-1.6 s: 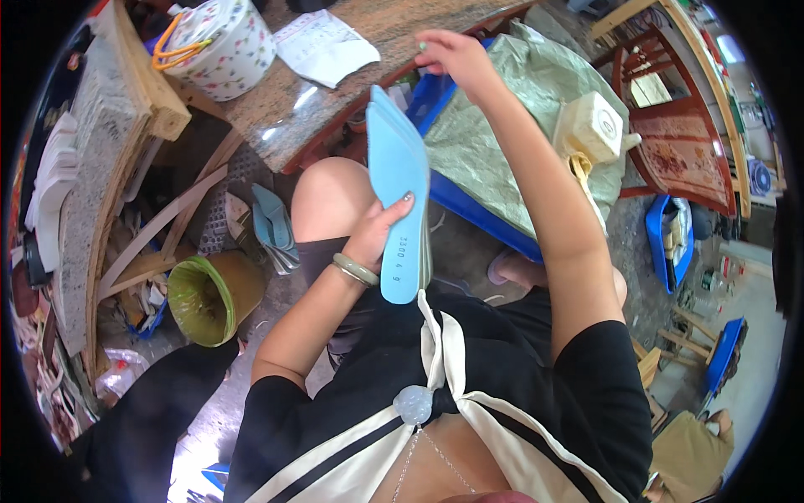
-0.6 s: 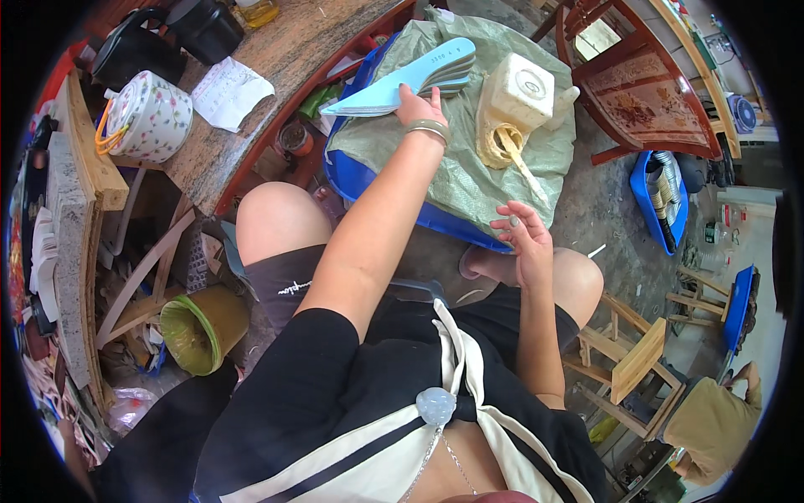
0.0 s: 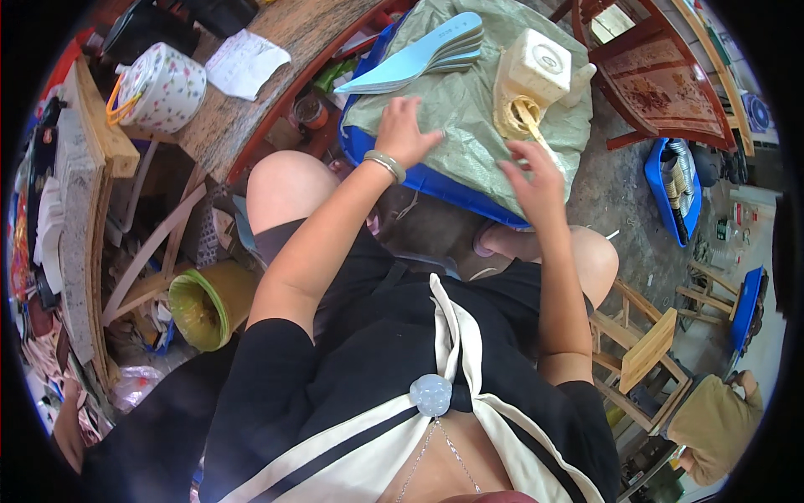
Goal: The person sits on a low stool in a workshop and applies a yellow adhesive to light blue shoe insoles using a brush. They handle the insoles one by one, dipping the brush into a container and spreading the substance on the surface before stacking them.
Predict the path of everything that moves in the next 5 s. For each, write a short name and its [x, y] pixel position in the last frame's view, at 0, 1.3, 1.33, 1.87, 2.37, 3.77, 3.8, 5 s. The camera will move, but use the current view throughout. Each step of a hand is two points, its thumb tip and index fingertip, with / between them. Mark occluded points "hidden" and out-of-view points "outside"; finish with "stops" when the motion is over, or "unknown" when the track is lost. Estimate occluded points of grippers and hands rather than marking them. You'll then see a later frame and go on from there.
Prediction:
stack of light blue insoles: [418, 60] [431, 59] [432, 59] [434, 61] [437, 67] stops
light blue insole: [415, 54] [426, 47] [427, 47] [423, 50] [404, 51] [439, 146] [439, 146] [415, 129]
glue brush with yellowed handle: [538, 135] [549, 126] [550, 126] [545, 124] [548, 143] [491, 154] [491, 151] [450, 144]
left hand: [437, 132]/[420, 100] [388, 80]/[384, 62] [388, 80]/[385, 63] [385, 67]/[386, 64] [368, 53]/[372, 56] [406, 184]/[414, 177] [405, 184]/[413, 178] [368, 169]/[388, 166]
right hand: [504, 166]/[512, 141] [560, 140]/[560, 133] [562, 139]/[561, 131] [561, 142]/[559, 134] [557, 169]/[557, 160] [517, 178]/[515, 168] [517, 175]/[514, 165] [477, 169]/[475, 158]

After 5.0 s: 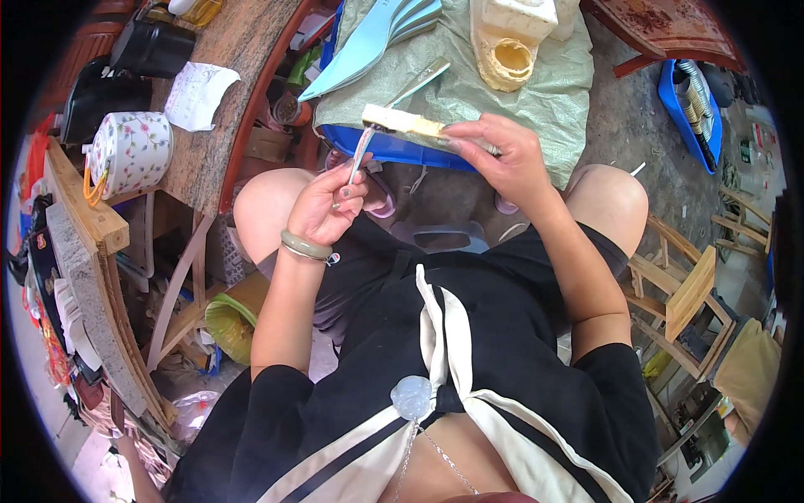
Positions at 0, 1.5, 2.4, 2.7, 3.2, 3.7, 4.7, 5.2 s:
light blue insole: [383, 111] [391, 132] [385, 121] [377, 123] [374, 129] [373, 127] [382, 121] [336, 91]
glue brush with yellowed handle: [417, 124] [440, 106] [452, 65] [472, 69] [398, 107] [406, 95] [414, 180] [486, 131]
left hand: [347, 168]/[369, 156] [348, 163]/[346, 159] [331, 157]/[333, 157] [327, 157]/[330, 156] [331, 159]/[333, 158] [329, 160]/[331, 159] [343, 175]/[333, 158] [298, 150]/[300, 154]
right hand: [461, 140]/[455, 128] [479, 118]/[470, 112] [478, 75]/[475, 72] [498, 88]/[493, 79] [441, 116]/[431, 106] [445, 102]/[436, 93] [460, 196]/[449, 188] [533, 160]/[520, 153]

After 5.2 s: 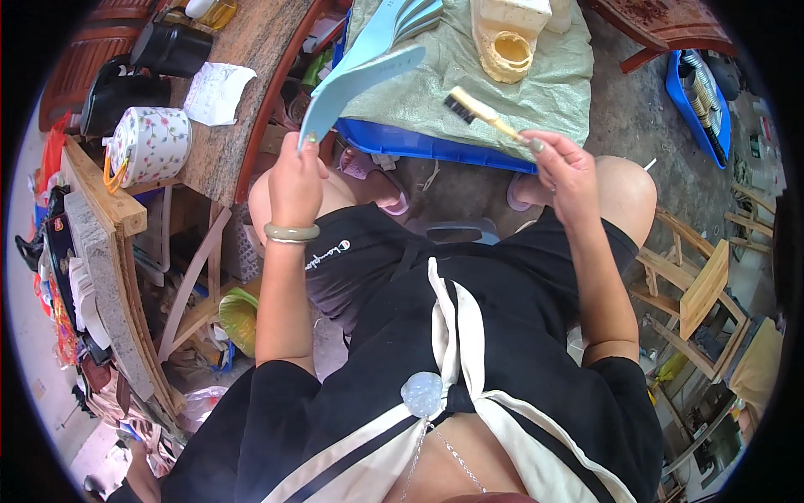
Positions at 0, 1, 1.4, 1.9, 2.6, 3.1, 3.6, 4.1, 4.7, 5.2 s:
light blue insole: [348, 83] [386, 83] [384, 87] [402, 111] [426, 121] [418, 120] [413, 121] [367, 90] [379, 107] [406, 132]
glue brush with yellowed handle: [490, 117] [452, 133] [469, 78] [513, 44] [432, 114] [442, 82] [463, 77] [563, 58] [641, 76] [638, 76]
left hand: [312, 137]/[314, 142] [368, 145]/[382, 147] [367, 157]/[380, 153] [364, 177]/[376, 171] [391, 176]/[402, 174] [385, 173]/[397, 176] [384, 179]/[392, 185] [345, 162]/[355, 162] [378, 159]/[388, 166] [405, 185]/[416, 180]
right hand: [536, 143]/[523, 137] [499, 155]/[490, 144] [513, 108]/[508, 96] [554, 68]/[550, 56] [480, 124]/[472, 115] [490, 113]/[476, 102] [493, 102]/[493, 93] [602, 102]/[596, 91] [653, 105]/[641, 119] [650, 97]/[632, 101]

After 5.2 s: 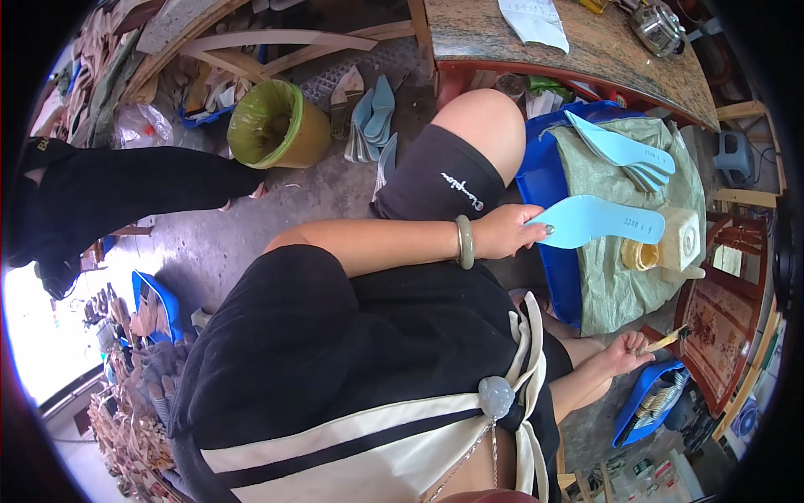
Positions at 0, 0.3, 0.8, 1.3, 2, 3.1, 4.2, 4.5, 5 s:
stack of light blue insoles: [624, 152] [624, 152] [624, 152] [624, 152] [624, 152] [628, 156] [588, 153] [586, 155] [603, 160]
light blue insole: [595, 218] [600, 209] [656, 154] [699, 168] [682, 165] [692, 180] stops
glue brush with yellowed handle: [663, 342] [659, 347] [660, 340] [656, 355] [656, 360] [660, 344] [661, 319] [655, 296] [645, 292]
left hand: [549, 230]/[547, 232] [553, 228]/[553, 226] [595, 145]/[586, 146] [675, 135]/[669, 135] [653, 128]/[649, 120] [573, 153]/[592, 128] [543, 154]/[554, 139] [543, 150]/[555, 141] [544, 169]/[562, 151]
right hand: [654, 357]/[645, 346] [654, 354]/[647, 346] [644, 351]/[643, 345] [642, 363]/[641, 356] [642, 365]/[641, 359] [644, 352]/[643, 346] [643, 335]/[651, 327] [644, 325]/[647, 315] [634, 316]/[637, 307]

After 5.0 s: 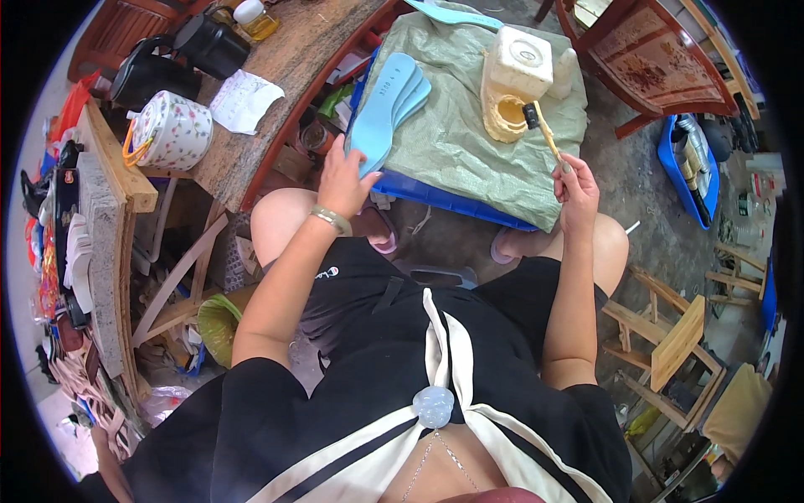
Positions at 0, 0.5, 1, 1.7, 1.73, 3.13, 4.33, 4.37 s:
stack of light blue insoles: [391, 111] [393, 105] [377, 121] stops
light blue insole: [381, 107] [381, 98] [410, 138] [430, 187] [430, 188] [406, 174] [420, 186] [421, 187]
glue brush with yellowed handle: [548, 136] [551, 137] [537, 123] [525, 127] [526, 129] [481, 135] [436, 179] [440, 176]
left hand: [371, 173]/[364, 147] [389, 157]/[368, 111] [394, 183]/[399, 160] [405, 227]/[412, 214] [407, 229]/[414, 215] [366, 220]/[380, 211] [384, 216]/[385, 215] [383, 217]/[384, 216]
right hand: [564, 164]/[558, 154] [568, 168]/[562, 158] [555, 139]/[553, 132] [544, 145]/[544, 139] [544, 152]/[544, 145] [503, 149]/[501, 144] [462, 197]/[460, 188] [467, 191]/[466, 183]

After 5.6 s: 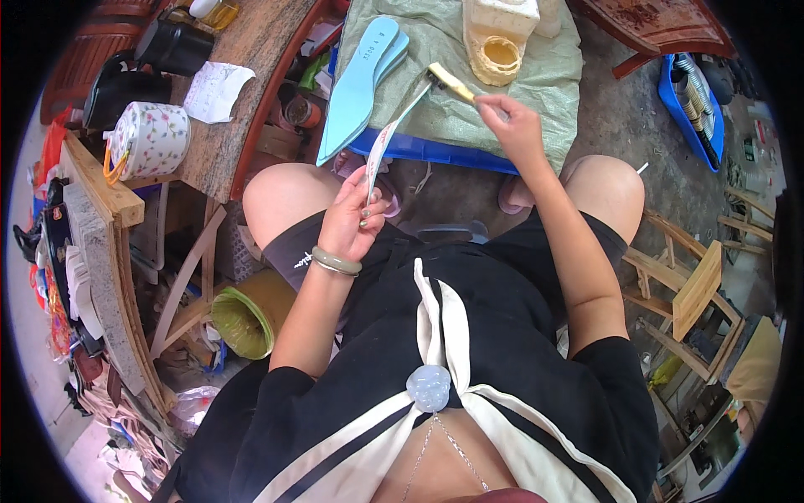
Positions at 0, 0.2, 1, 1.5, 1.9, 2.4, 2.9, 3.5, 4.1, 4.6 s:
light blue insole: [387, 132] [388, 132] [392, 133] [381, 116] [367, 93] [384, 75] [385, 79] [399, 84] [399, 101] [416, 121]
glue brush with yellowed handle: [461, 89] [434, 128] [528, 100] [465, 148] [518, 88] [528, 61] [517, 59] [468, 130] [502, 65] [498, 57]
left hand: [366, 181]/[370, 166] [368, 183]/[370, 169] [344, 185]/[336, 149] [325, 181]/[318, 139] [332, 160]/[330, 146] [366, 149]/[378, 154] [372, 146]/[383, 150] [385, 147]/[395, 151] [376, 169]/[385, 174] [381, 183]/[389, 189]
right hand: [481, 107]/[479, 100] [465, 146]/[460, 138] [561, 133]/[550, 123] [512, 174]/[504, 163] [554, 130]/[548, 115] [550, 78]/[549, 70] [541, 70]/[540, 66] [509, 149]/[501, 140] [534, 91]/[531, 80] [539, 74]/[534, 65]

